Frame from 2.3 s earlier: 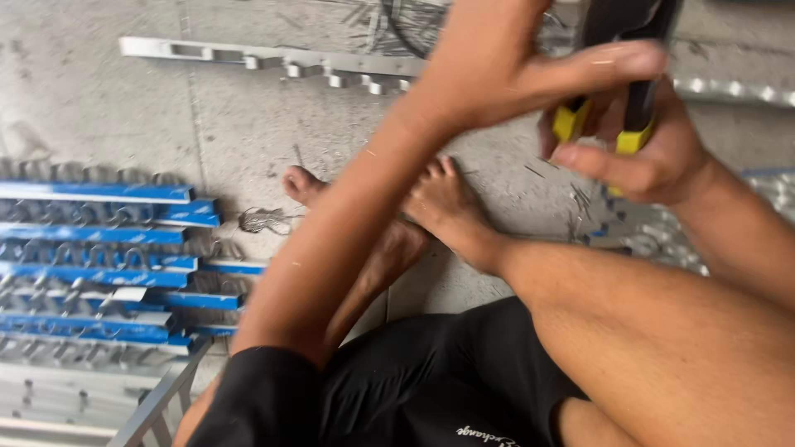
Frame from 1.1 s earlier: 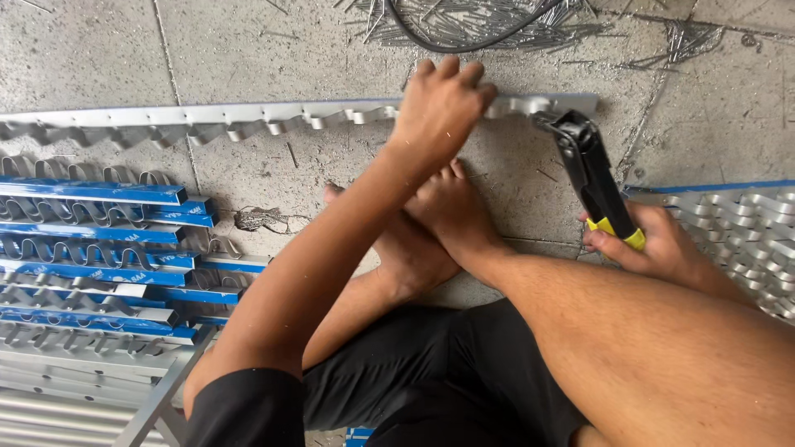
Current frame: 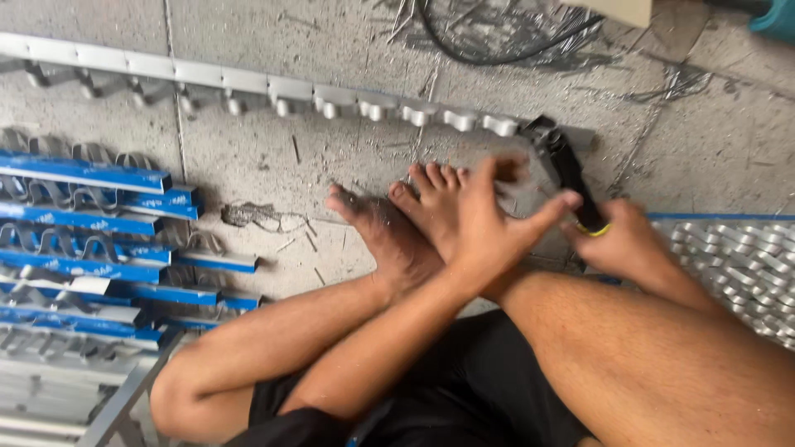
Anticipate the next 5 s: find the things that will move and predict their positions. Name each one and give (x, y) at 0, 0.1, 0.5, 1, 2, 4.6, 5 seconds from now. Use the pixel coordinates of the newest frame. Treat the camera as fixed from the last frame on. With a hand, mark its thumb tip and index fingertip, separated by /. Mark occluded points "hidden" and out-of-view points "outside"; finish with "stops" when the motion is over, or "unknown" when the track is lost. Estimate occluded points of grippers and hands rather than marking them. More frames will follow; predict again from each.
black hand riveter with yellow grips: (569, 178) (557, 188) (580, 179) (586, 178) (588, 180) (523, 225) (551, 233)
left hand: (563, 181)/(538, 160) (583, 152)/(582, 163) (565, 114)/(593, 150) (568, 115)/(596, 154) (573, 121)/(593, 160) (530, 255)/(492, 203) (539, 246)/(526, 223)
right hand: (562, 229)/(578, 237) (544, 225)/(560, 234) (555, 244)/(562, 256) (550, 232)/(578, 235) (588, 276)/(608, 258) outside/(644, 2) (522, 187)/(509, 187)

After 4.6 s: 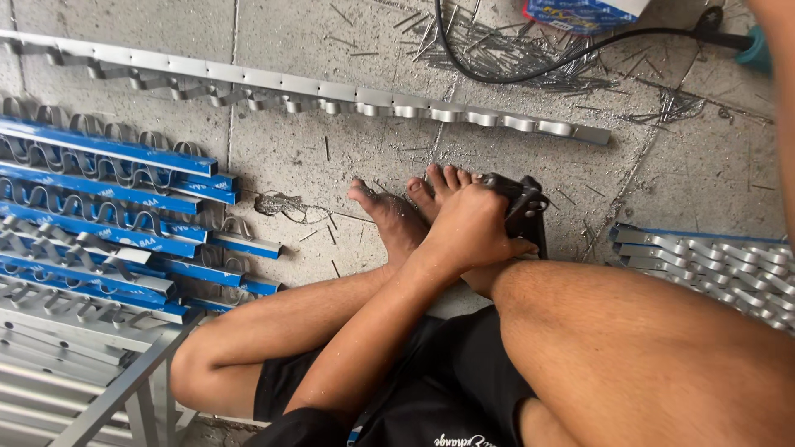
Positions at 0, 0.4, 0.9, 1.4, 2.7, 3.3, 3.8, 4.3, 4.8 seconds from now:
black hand riveter with yellow grips: (527, 223) (552, 230) (548, 173) (562, 187) (567, 173) (570, 175) (570, 176) (577, 178) (572, 170)
left hand: (532, 251)/(499, 204) (540, 242)/(529, 222) (590, 184)/(539, 186) (569, 128)/(565, 163) (545, 115)/(575, 140) (545, 115)/(577, 140) (550, 117)/(579, 140) (552, 122)/(576, 145) (559, 120)/(583, 144)
right hand: (642, 7)/(619, 26) (520, 171)/(509, 171) (631, 246)/(578, 153) (550, 244)/(572, 246) (552, 235)/(577, 232) (556, 222)/(568, 230) (553, 234)/(578, 232) (589, 255)/(603, 244) (562, 221)/(581, 226)

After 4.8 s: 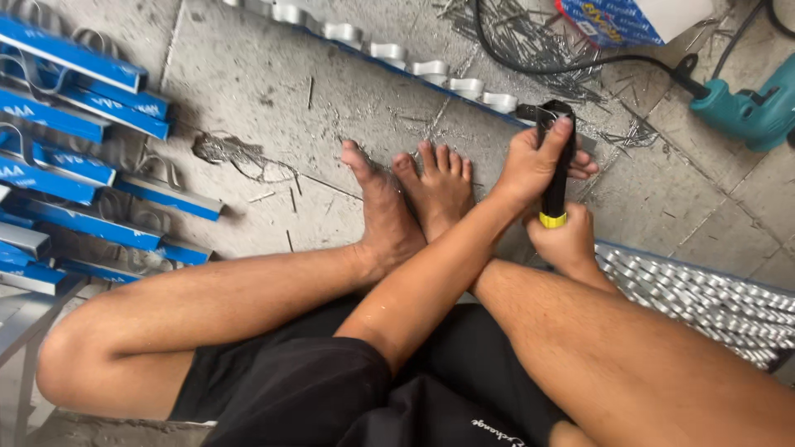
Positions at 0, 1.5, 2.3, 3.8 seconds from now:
black hand riveter with yellow grips: (558, 174) (552, 221) (585, 222) (539, 173)
left hand: (573, 123)/(582, 151) (566, 258)/(518, 215) (561, 254)/(560, 212) (541, 97)/(560, 134)
right hand: (529, 221)/(546, 228) (672, 50)/(663, 52) (585, 156)/(552, 135) (536, 237)/(553, 236)

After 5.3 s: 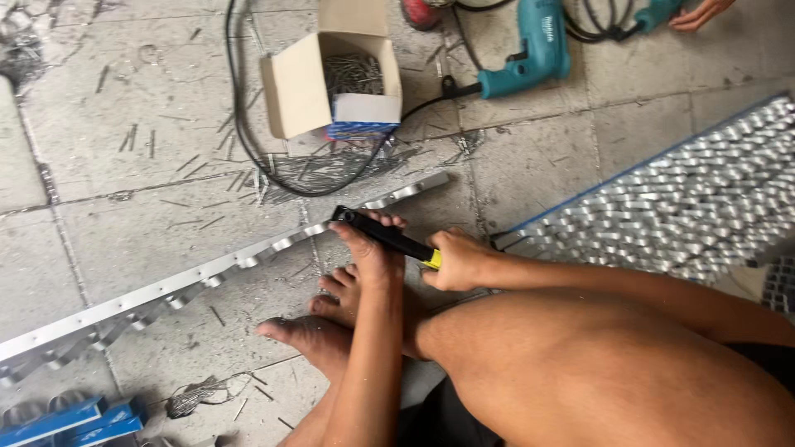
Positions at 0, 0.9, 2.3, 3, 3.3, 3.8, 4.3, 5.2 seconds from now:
black hand riveter with yellow grips: (391, 238) (331, 239) (436, 264) (445, 247) (447, 249) (393, 252) (376, 240) (382, 241)
small silver blind rivet: hidden hidden (374, 231) (388, 235) (393, 233) hidden hidden hidden
left hand: (328, 230)/(375, 220) (364, 246)/(345, 248) (441, 285)/(411, 267) (439, 269)/(424, 251) (442, 271)/(426, 252) (371, 217)/(380, 233) (339, 211)/(339, 191) (317, 223)/(361, 215)
right hand: (420, 277)/(433, 261) (357, 63)/(353, 67) (356, 255)/(370, 254) (368, 225)/(371, 226) (376, 227)/(380, 225) (408, 295)/(427, 276) (389, 264)/(407, 249) (405, 291)/(425, 269)

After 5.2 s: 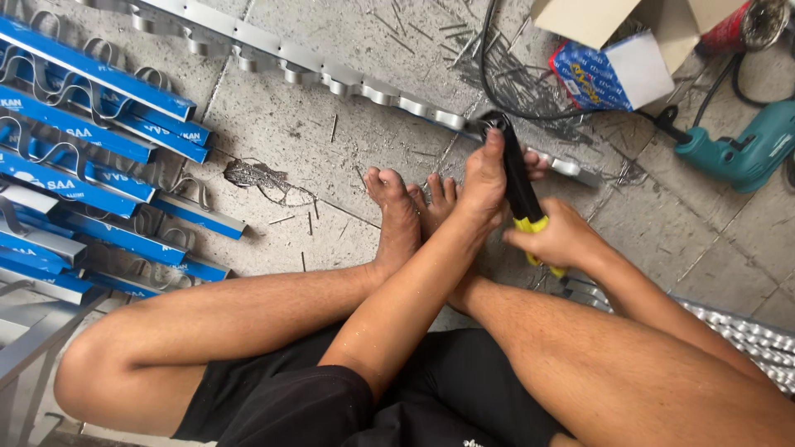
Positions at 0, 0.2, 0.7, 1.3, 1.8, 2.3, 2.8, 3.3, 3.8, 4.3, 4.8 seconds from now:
black hand riveter with yellow grips: (520, 189) (513, 185) (525, 199) (533, 201) (555, 192) (573, 190) (540, 238) (549, 246) (554, 258) (553, 264) (533, 183)
small silver blind rivet: hidden hidden hidden hidden hidden hidden hidden (691, 30) (539, 198) hidden hidden
left hand: (492, 126)/(523, 152) (490, 127)/(520, 154) (511, 144)/(535, 172) (517, 146)/(539, 174) (574, 186)/(552, 182) (600, 223)/(566, 191) (560, 266)/(510, 238) (568, 281)/(527, 249) (568, 294)/(530, 251) (564, 289)/(537, 253) (538, 133)/(487, 125)
right hand: (499, 243)/(523, 240) (498, 234)/(518, 233) (508, 244)/(522, 242) (509, 258)/(532, 252) (552, 264)/(566, 259) (669, 32)/(657, 27) (632, 34)/(613, 17) (690, 36)/(682, 15) (543, 194)/(533, 197) (531, 195)/(526, 202) (574, 288)/(540, 206)

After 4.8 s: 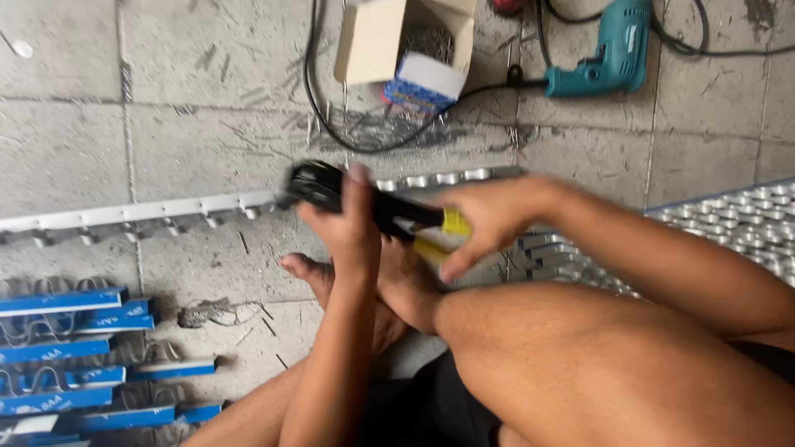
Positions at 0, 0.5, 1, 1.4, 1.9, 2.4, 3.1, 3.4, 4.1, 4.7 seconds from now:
black hand riveter with yellow grips: (385, 209) (428, 218) (411, 213) (426, 209) (443, 221) (462, 193) (466, 192) (454, 202) (449, 220) (445, 216)
left hand: (360, 172)/(331, 184) (413, 178)/(411, 183) (394, 176)/(390, 155) (395, 181)/(404, 164) (379, 192)/(425, 174) (425, 184)/(437, 178) (434, 185)/(442, 179) (426, 182)/(427, 160) (416, 184)/(443, 190) (403, 183)/(435, 194)
right hand: (454, 279)/(416, 219) (444, 260)/(460, 254) (431, 255)/(443, 249) (444, 249)/(462, 215) (466, 252)/(485, 235) (484, 239)/(502, 245) (483, 233)/(503, 239) (469, 241)/(493, 236) (485, 250)/(476, 213) (465, 260)/(472, 227)

